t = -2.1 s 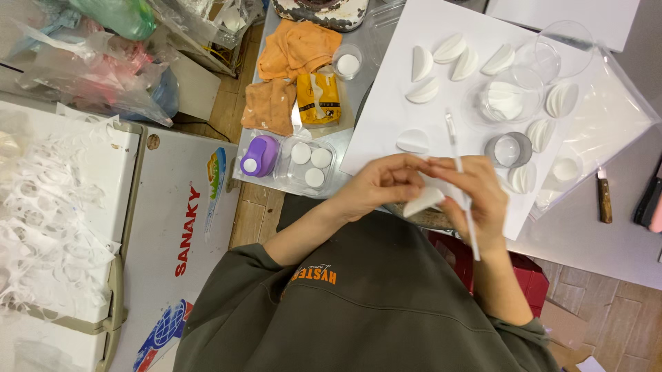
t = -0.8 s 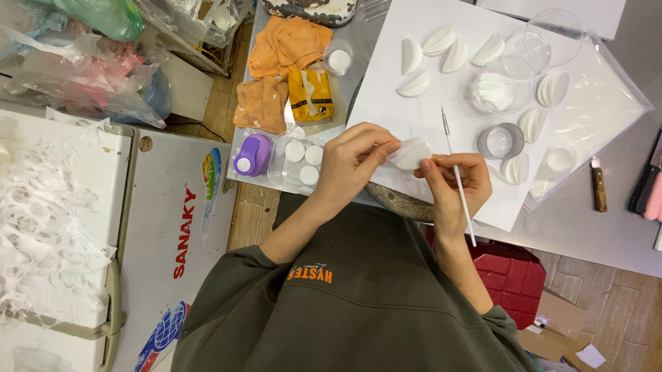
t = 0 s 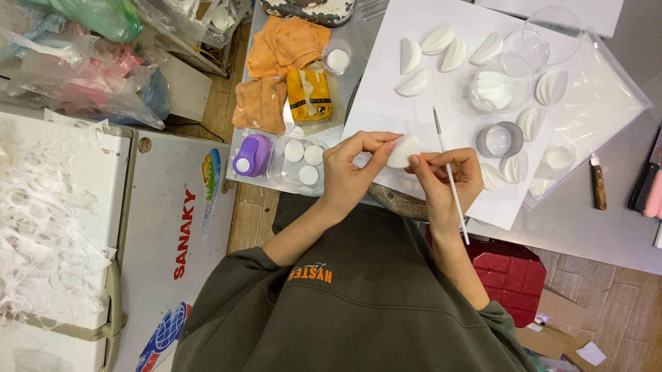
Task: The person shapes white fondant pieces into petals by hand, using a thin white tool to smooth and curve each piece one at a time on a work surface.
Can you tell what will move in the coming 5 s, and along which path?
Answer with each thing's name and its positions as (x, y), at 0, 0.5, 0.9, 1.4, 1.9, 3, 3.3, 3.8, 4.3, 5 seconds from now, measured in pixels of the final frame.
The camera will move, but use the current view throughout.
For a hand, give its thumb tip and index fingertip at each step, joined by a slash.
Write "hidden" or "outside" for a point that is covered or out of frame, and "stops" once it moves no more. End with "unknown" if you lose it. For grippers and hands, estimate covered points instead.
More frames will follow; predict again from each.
thin white brush: (450, 176) (450, 176) (450, 174) (444, 177) (432, 172) (453, 173) (452, 175) (448, 178) (450, 192) (485, 212)
folded white layered petal: (404, 152) (405, 152) (410, 151) (402, 160) (394, 170) (413, 157) (417, 174) (406, 171) (410, 185) (423, 138)
creased white round petal: (402, 151) (403, 151) (408, 150) (400, 159) (392, 169) (411, 157) (415, 174) (403, 171) (408, 185) (423, 138)
left hand: (391, 145)/(388, 152) (392, 147)/(387, 154) (396, 153)/(394, 155) (393, 159)/(395, 145) (394, 166)/(396, 157) (413, 190)/(414, 131) (409, 203)/(422, 149) (399, 211)/(402, 148) (406, 219)/(415, 169) (415, 158)/(435, 115)
right hand: (416, 157)/(436, 160) (415, 157)/(436, 161) (418, 156)/(440, 163) (410, 166)/(432, 170) (399, 171)/(408, 161) (419, 161)/(433, 160) (428, 184)/(433, 167) (417, 187)/(434, 171) (419, 193)/(435, 180) (468, 205)/(475, 188)

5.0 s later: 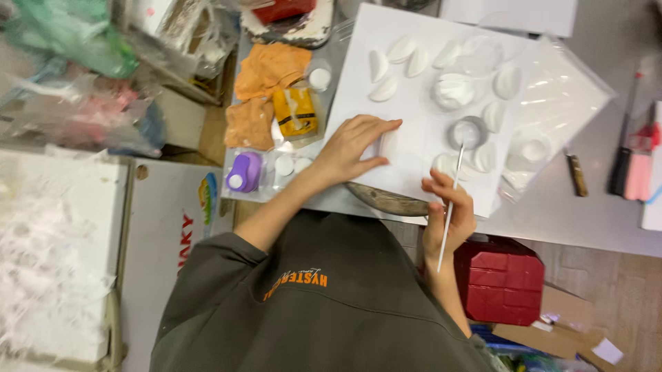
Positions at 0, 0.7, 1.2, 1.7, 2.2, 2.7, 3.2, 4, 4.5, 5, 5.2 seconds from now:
thin white brush: (450, 208) (411, 231) (360, 186) (369, 185) (385, 183) (363, 165) (374, 170) (374, 173) stops
folded white layered petal: (388, 146) (364, 89) stops
creased white round petal: (388, 146) (364, 89) stops
stack of white discs: (284, 165) hidden hidden hidden hidden (310, 168) (330, 168) (333, 180) (332, 185) (332, 184) (333, 179)
left hand: (384, 164)/(396, 124) (292, 129)/(293, 121) (281, 157)/(281, 156) (278, 161)/(279, 158) (280, 171)/(281, 166) (324, 164)/(307, 169) (340, 190)/(323, 172) (336, 213)/(320, 183) (330, 217)/(321, 187) (330, 203)/(321, 183) (328, 194)/(318, 173)
right hand: (433, 202)/(439, 187) (399, 214)/(410, 200) (349, 162)/(354, 158) (364, 160)/(368, 154) (379, 161)/(375, 149) (356, 172)/(346, 164) (357, 174)/(345, 148) (368, 186)/(348, 159) (362, 190)/(352, 172) (360, 189)/(354, 178) (364, 184)/(356, 170)

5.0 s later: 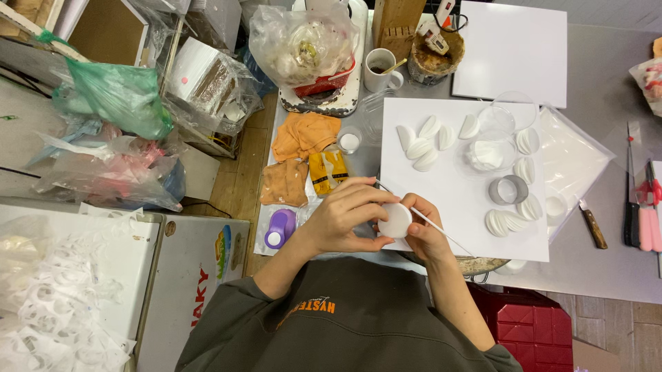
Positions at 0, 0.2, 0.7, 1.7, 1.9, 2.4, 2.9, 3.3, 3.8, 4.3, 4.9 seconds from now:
thin white brush: (424, 218) (426, 214) (445, 216) (432, 223) (436, 219) (429, 222) (430, 217) (412, 226) (417, 223) (422, 228) (442, 240)
stack of white discs: (394, 220) (396, 216) (384, 208) (400, 226) (394, 213) (395, 204) (397, 201) (391, 203) (383, 206) (378, 214) (404, 223)
left hand: (390, 238)/(384, 219) (388, 230)/(380, 211) (384, 223)/(376, 201) (399, 241)/(386, 226) (392, 231)/(382, 213) (379, 198)/(370, 196) (381, 197)/(373, 192) (386, 213)/(383, 206) (373, 200)/(374, 200) (385, 218)/(379, 204) (394, 214)/(389, 203)
right hand: (413, 225)/(402, 216) (417, 220)/(404, 208) (408, 209)/(426, 194) (419, 230)/(404, 213) (412, 223)/(407, 204) (392, 208)/(396, 200) (394, 202)/(402, 205) (381, 214)/(389, 210) (387, 207)/(392, 202) (392, 212)/(397, 212) (417, 221)/(420, 222)

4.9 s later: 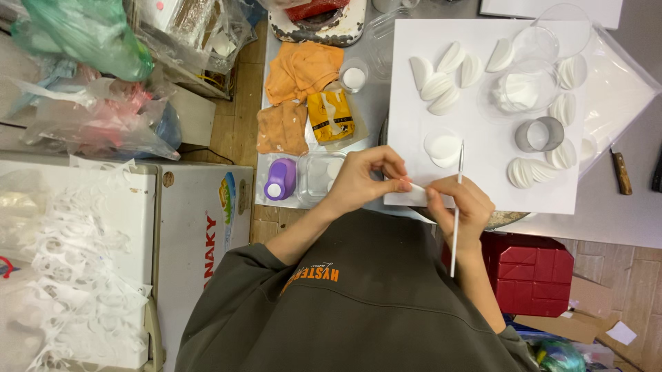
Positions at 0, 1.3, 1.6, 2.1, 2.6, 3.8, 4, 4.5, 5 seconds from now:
thin white brush: (457, 209) (497, 209) (499, 206) (503, 210) (506, 208) (478, 199) (482, 200) (471, 201) (472, 200)
stack of white discs: (416, 189) hidden hidden hidden (416, 170) hidden hidden hidden hidden
thin stack of white discs: (444, 148) hidden hidden hidden hidden (462, 194) (458, 199) (444, 200) (442, 200)
left hand: (405, 180)/(400, 167) (459, 152)/(481, 143) (457, 162)/(472, 153) (457, 166)/(480, 158) (472, 129)/(513, 114) (451, 206)/(453, 186) (442, 217)/(444, 198) (434, 224)/(434, 204) (432, 223)/(435, 200)
right hand: (430, 187)/(433, 189) (478, 174)/(482, 173) (487, 173)/(486, 172) (503, 184)/(497, 181) (505, 182)/(499, 180) (477, 210)/(446, 169) (485, 212)/(463, 180) (461, 225)/(439, 193) (463, 221)/(438, 185)

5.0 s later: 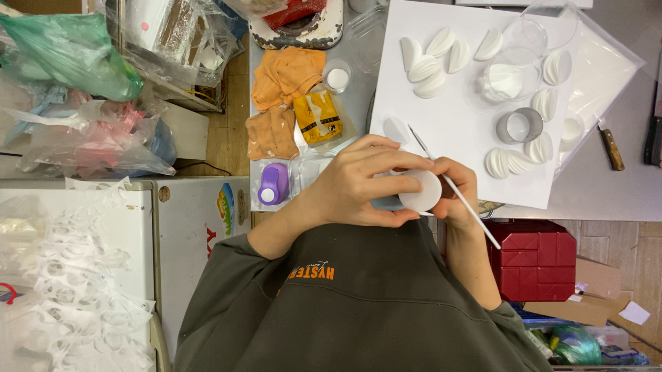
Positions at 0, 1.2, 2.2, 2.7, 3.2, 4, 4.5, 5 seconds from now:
thin white brush: (454, 187) (453, 184) (441, 174) (440, 174) (439, 180) (445, 177) (446, 186) (447, 184)
thin stack of white discs: (420, 190) (418, 187) (414, 179) (411, 171) (411, 156) (410, 158) (398, 178) (417, 160)
left hand: (414, 213)/(414, 190) (409, 213)/(406, 190) (409, 204)/(404, 179) (405, 185)/(405, 168) (397, 158)/(395, 145) (393, 155)/(397, 137) (393, 188)/(415, 158) (401, 173)/(409, 151)
right hand: (445, 209)/(421, 176) (445, 206)/(422, 176) (439, 183)/(426, 157) (436, 178)/(415, 157) (404, 165)/(408, 156) (411, 160)/(407, 154) (402, 174)/(393, 168) (410, 166)/(411, 158)

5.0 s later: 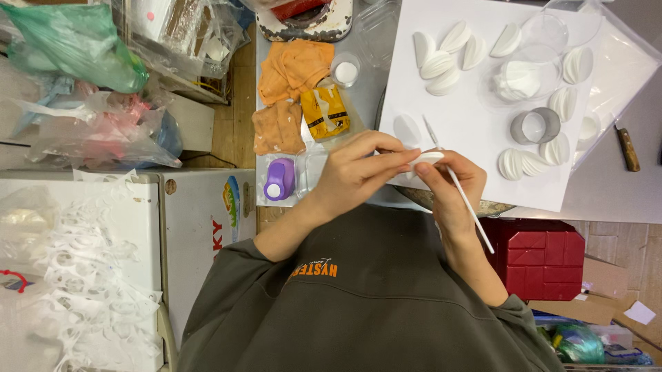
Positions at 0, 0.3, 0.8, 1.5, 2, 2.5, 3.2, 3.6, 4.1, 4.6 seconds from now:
thin white brush: (457, 185) (457, 182) (443, 179) (432, 188) (445, 192) (451, 193) (447, 188) (501, 158) (506, 145) (513, 146)
thin stack of white discs: (427, 159) (429, 154) (402, 152) (388, 162) (400, 171) (403, 178) (397, 169) (458, 136) stops
left hand: (410, 173)/(419, 151) (409, 162)/(413, 148) (400, 148)/(397, 147) (393, 156)/(386, 156) (394, 174)/(390, 164) (396, 182)/(387, 178) (388, 171)/(380, 166) (321, 135)/(322, 110) (345, 175)/(334, 160) (343, 172)/(333, 156)
right hand: (419, 166)/(421, 157) (420, 161)/(421, 153) (401, 159)/(411, 150) (398, 166)/(405, 161) (406, 173)/(411, 166) (411, 177)/(413, 175) (410, 169)/(416, 166) (480, 125)/(480, 119) (494, 116)/(494, 106) (496, 129)/(492, 115)

